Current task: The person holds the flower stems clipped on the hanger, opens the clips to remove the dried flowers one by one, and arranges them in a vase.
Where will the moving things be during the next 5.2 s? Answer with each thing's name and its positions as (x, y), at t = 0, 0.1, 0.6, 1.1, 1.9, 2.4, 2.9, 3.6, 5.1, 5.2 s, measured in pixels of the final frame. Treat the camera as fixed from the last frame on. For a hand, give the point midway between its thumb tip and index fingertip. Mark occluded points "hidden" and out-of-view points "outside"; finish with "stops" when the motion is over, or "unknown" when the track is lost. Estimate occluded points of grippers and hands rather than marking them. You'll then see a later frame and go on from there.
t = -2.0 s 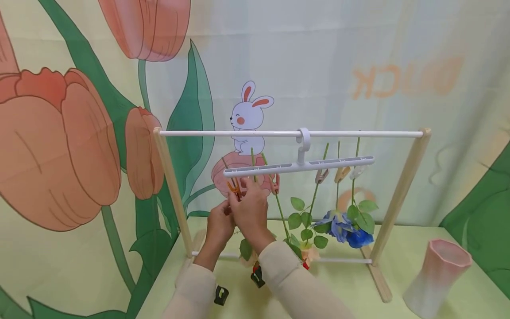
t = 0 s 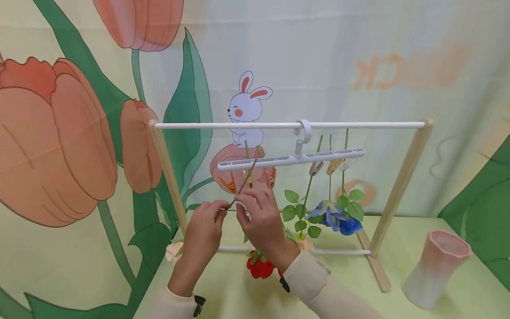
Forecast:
small peach rose: (175, 252) (174, 249) (180, 249) (196, 217) (406, 126) (417, 172) (434, 213) stops
red rose: (260, 265) (260, 265) (260, 265) (260, 265) (269, 270) (274, 270) (269, 273) (264, 274) (259, 293) (260, 295)
left hand: (230, 206) (234, 208) (250, 219) (256, 226) (257, 201) (261, 199) (258, 199) (257, 198) (252, 211) (253, 213)
right hand: (239, 197) (239, 203) (252, 217) (270, 208) (423, 188) (455, 210) (395, 194) (267, 186) (248, 176) (247, 175)

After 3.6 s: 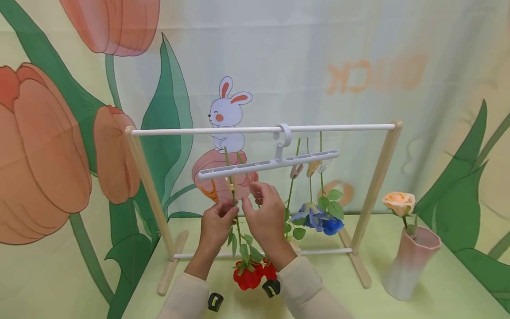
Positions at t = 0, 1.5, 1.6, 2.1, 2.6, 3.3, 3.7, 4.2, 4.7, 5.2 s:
red rose: (248, 274) (245, 294) (246, 295) (250, 300) (242, 289) (173, 279) (172, 276) (200, 185) (328, 122) (422, 105)
red rose: (270, 270) (270, 270) (270, 270) (270, 270) (270, 270) (270, 270) (270, 270) (270, 270) (270, 270) (292, 275)
left hand: (240, 201) (235, 214) (236, 216) (239, 225) (236, 230) (244, 227) (248, 227) (254, 221) (258, 206) (261, 203)
right hand: (249, 188) (230, 178) (229, 178) (231, 178) (237, 191) (247, 223) (250, 223) (288, 200) (356, 194) (413, 191)

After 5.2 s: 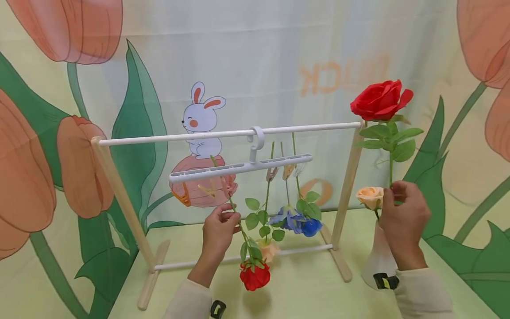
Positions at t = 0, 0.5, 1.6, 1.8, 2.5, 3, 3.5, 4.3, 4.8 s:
red rose: (382, 103) (383, 175) (375, 179) stops
red rose: (255, 275) (247, 277) (234, 284) (233, 285) (229, 286) (229, 288) (229, 293) (202, 305) (134, 288)
left hand: (240, 206) (238, 205) (235, 204) (235, 204) (233, 205) (233, 208) (234, 215) (230, 224) (228, 221)
right hand: (380, 184) (394, 194) (268, 188) (250, 186) (226, 179) (227, 178) (228, 178) (234, 185) (234, 211)

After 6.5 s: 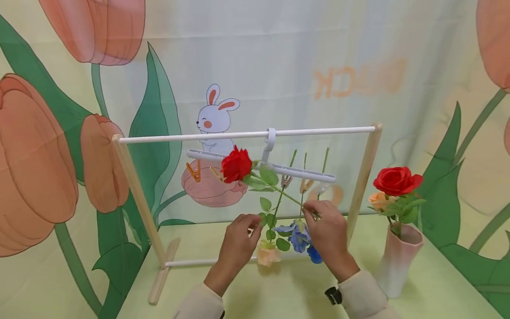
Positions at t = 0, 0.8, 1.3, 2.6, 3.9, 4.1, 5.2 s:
red rose: (237, 166) (370, 121) (417, 124) (436, 209) stops
large peach rose: (268, 254) (268, 254) (269, 253) (277, 266) (277, 276) (277, 278) (278, 286)
left hand: (262, 218) (277, 202) (282, 197) (283, 201) (280, 203) (280, 202) (279, 209)
right hand: (300, 202) (379, 194) (403, 197) (384, 195) (286, 180) stops

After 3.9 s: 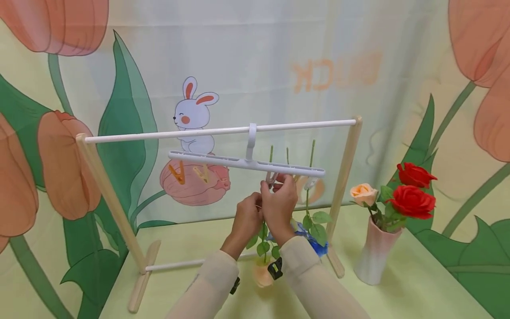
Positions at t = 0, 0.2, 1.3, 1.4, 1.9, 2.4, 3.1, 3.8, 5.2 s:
large peach rose: (263, 274) (263, 276) (264, 285) (264, 285) (263, 290) (257, 305) (214, 299) (176, 287) (368, 104)
left hand: (264, 199) (264, 199) (263, 206) (263, 207) (257, 213) (253, 225) (246, 223) (250, 226) (280, 196)
right hand: (269, 176) (270, 175) (270, 177) (271, 177) (270, 176) (272, 176) (271, 190) (260, 220) (355, 183)

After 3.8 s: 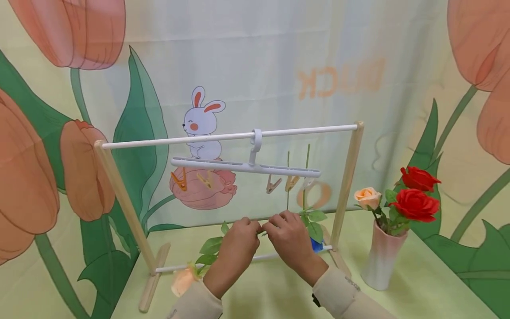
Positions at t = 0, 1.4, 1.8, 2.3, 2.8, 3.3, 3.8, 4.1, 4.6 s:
large peach rose: (186, 281) (362, 109) (414, 99) (412, 177) (387, 177) stops
light blue flower: (302, 229) (302, 229) (294, 232) (295, 234) (295, 238) (296, 241) (293, 242) (293, 242) (294, 248)
left hand: (256, 228) (285, 200) (289, 197) (290, 200) (290, 201) (291, 203) (292, 204) (291, 204) (291, 210)
right hand: (265, 222) (359, 186) (382, 183) (413, 189) (364, 190) (301, 186) (294, 178) stops

